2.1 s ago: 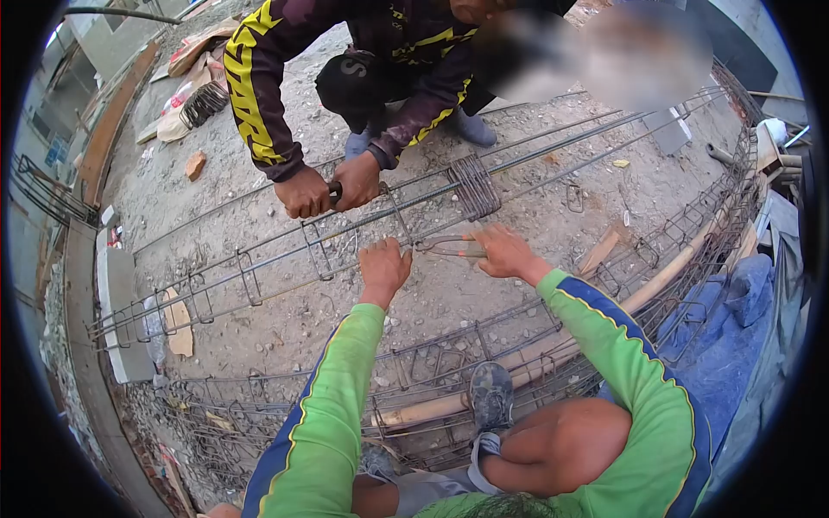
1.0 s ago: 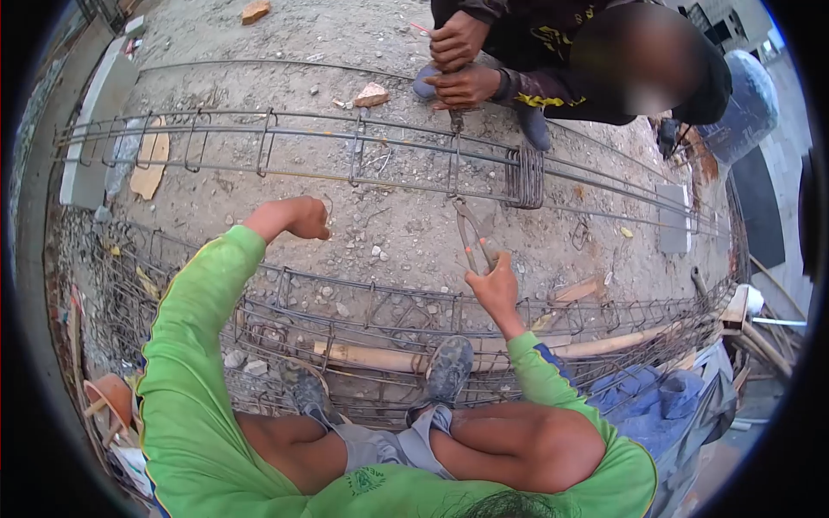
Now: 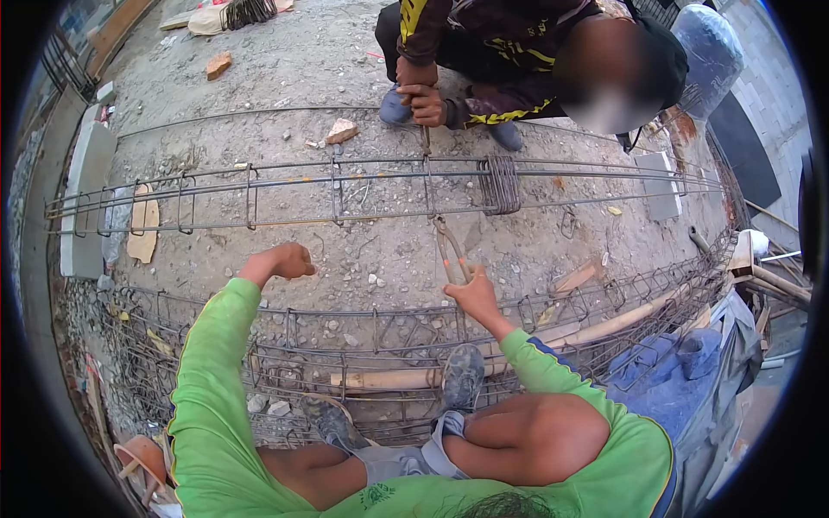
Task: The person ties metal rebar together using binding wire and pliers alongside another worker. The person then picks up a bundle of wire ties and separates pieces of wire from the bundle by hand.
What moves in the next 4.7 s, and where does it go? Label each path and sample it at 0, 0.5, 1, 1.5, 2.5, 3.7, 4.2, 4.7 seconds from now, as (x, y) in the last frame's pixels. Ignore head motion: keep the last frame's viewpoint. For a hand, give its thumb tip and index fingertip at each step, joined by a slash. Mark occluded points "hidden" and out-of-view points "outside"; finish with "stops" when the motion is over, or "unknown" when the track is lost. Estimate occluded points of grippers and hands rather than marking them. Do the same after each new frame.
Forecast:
metal pliers with worn orange handles: (452, 253) (448, 257) (412, 277) (412, 285) (404, 294) (416, 287) stops
short piece of binding wire: (319, 251) (318, 248) (385, 250) (375, 255) (403, 266) hidden hidden hidden
left hand: (315, 273)/(304, 272) (317, 273)/(306, 270) (392, 258)/(392, 265) (377, 263)/(375, 268) (395, 253)/(402, 255) (387, 239)/(386, 232) unknown
right hand: (450, 284)/(469, 269) (459, 267)/(441, 273) (428, 307)/(425, 287) (415, 302)/(415, 289) (404, 287)/(405, 282) (412, 320)/(415, 307) unknown

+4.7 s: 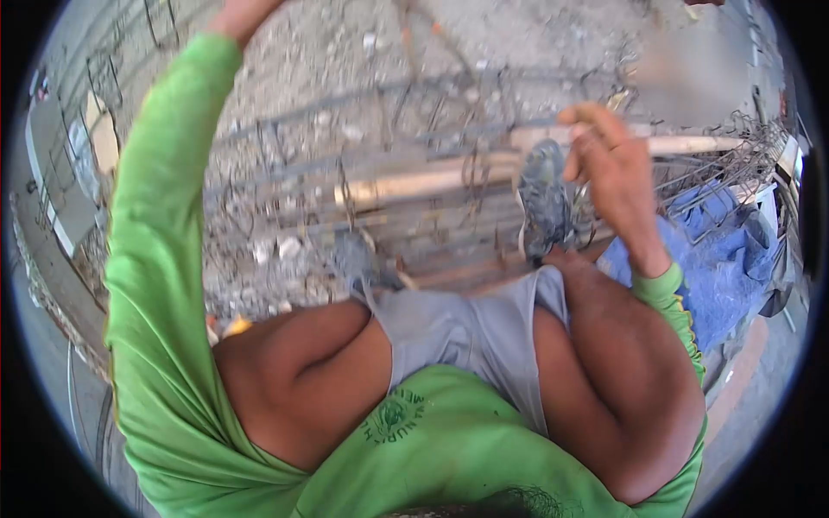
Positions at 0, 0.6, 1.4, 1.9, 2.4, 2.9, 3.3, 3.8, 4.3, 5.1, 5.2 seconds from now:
right hand: (576, 132)/(560, 122) (590, 16)/(572, 5) (626, 13)/(610, 5) (634, 11)/(618, 1) (635, 19)/(624, 12) outside outside outside outside outside outside

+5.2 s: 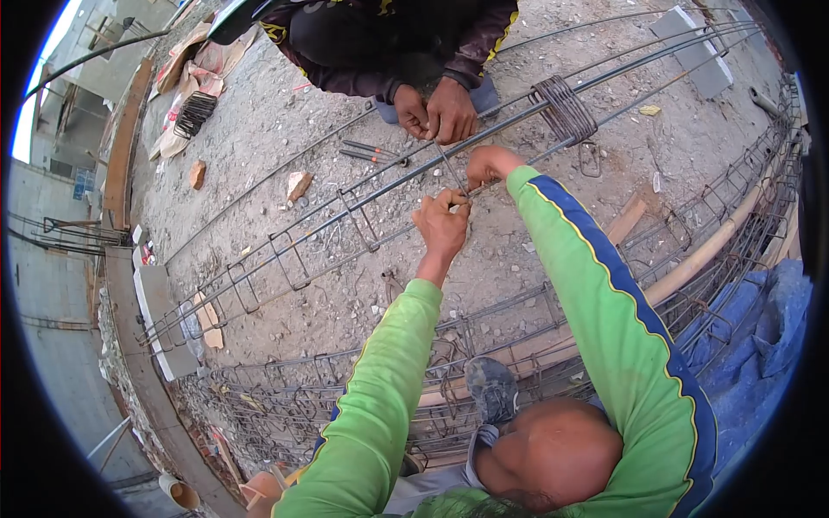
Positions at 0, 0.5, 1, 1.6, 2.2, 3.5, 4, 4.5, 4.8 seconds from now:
metal pliers with worn orange handles: hidden hidden hidden hidden hidden (406, 300) (422, 292) (512, 245) (501, 256)
left hand: (467, 205)/(464, 205) (465, 202)/(460, 196) (459, 198)/(463, 194) (468, 195)/(456, 192) (469, 196)/(456, 194) (409, 299)/(388, 301) (438, 292)/(429, 293) (459, 204)/(438, 180) (466, 204)/(452, 201)
right hand: (473, 190)/(479, 180) (481, 221)/(475, 200) (476, 209)/(467, 208) (472, 218)/(478, 217) (476, 193)/(481, 196) (524, 239)/(518, 243) (458, 305)/(458, 295) (521, 263)/(519, 242) (514, 264)/(498, 244)

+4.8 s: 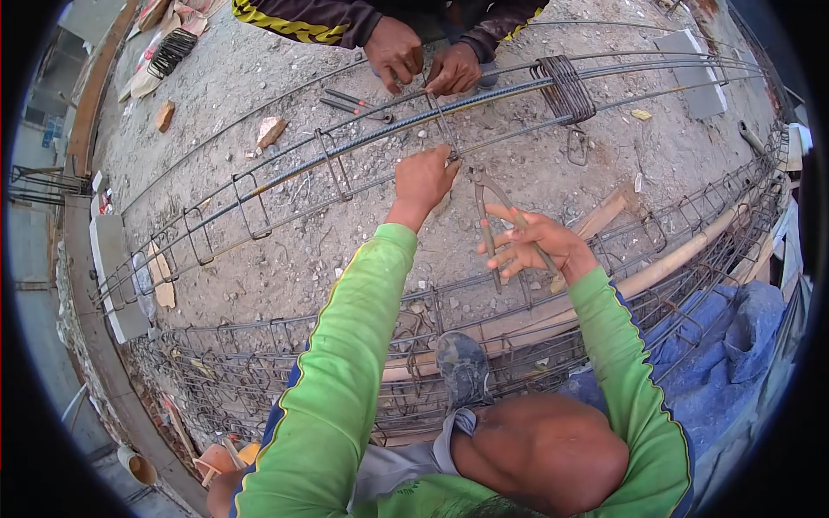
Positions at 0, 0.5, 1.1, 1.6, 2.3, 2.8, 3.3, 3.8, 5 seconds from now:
metal pliers with worn orange handles: (503, 220) (512, 206) (498, 187) (491, 211) (483, 204) (492, 202) (499, 180) (503, 171) (506, 196)
left hand: (458, 166)/(442, 161) (458, 166)/(442, 164) (457, 167)/(442, 163) (456, 171)/(441, 166) (456, 168)/(441, 166) (453, 164)/(443, 166) (462, 140)/(444, 165) (460, 140)/(446, 166) (448, 161)/(439, 157)
right hand: (508, 234)/(488, 213) (516, 234)/(505, 210) (520, 212)/(504, 177) (493, 229)/(484, 240) (496, 230)/(490, 223) (511, 242)/(522, 211) (518, 194)/(522, 180) (524, 181)/(521, 165) (517, 228)/(538, 209)

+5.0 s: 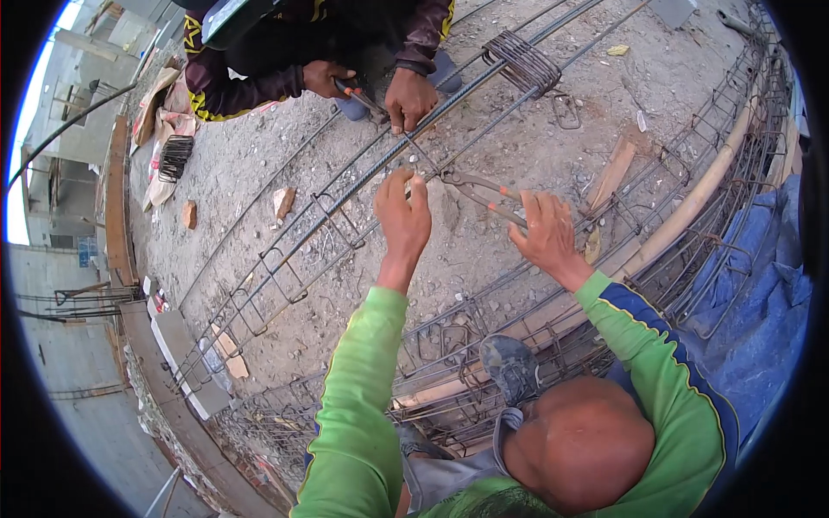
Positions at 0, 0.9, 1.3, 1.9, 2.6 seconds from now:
metal pliers with worn orange handles: (490, 196) (489, 197) (478, 215) (479, 226) (448, 302)
left hand: (422, 183)/(416, 181) (381, 462)/(374, 436) (340, 452)/(324, 430) (350, 467)/(332, 441) (331, 473)/(318, 449)
right hand: (512, 222)/(525, 196) (512, 234)/(523, 201) (504, 227)/(482, 238) (496, 243)/(478, 239) (482, 326)/(477, 313)

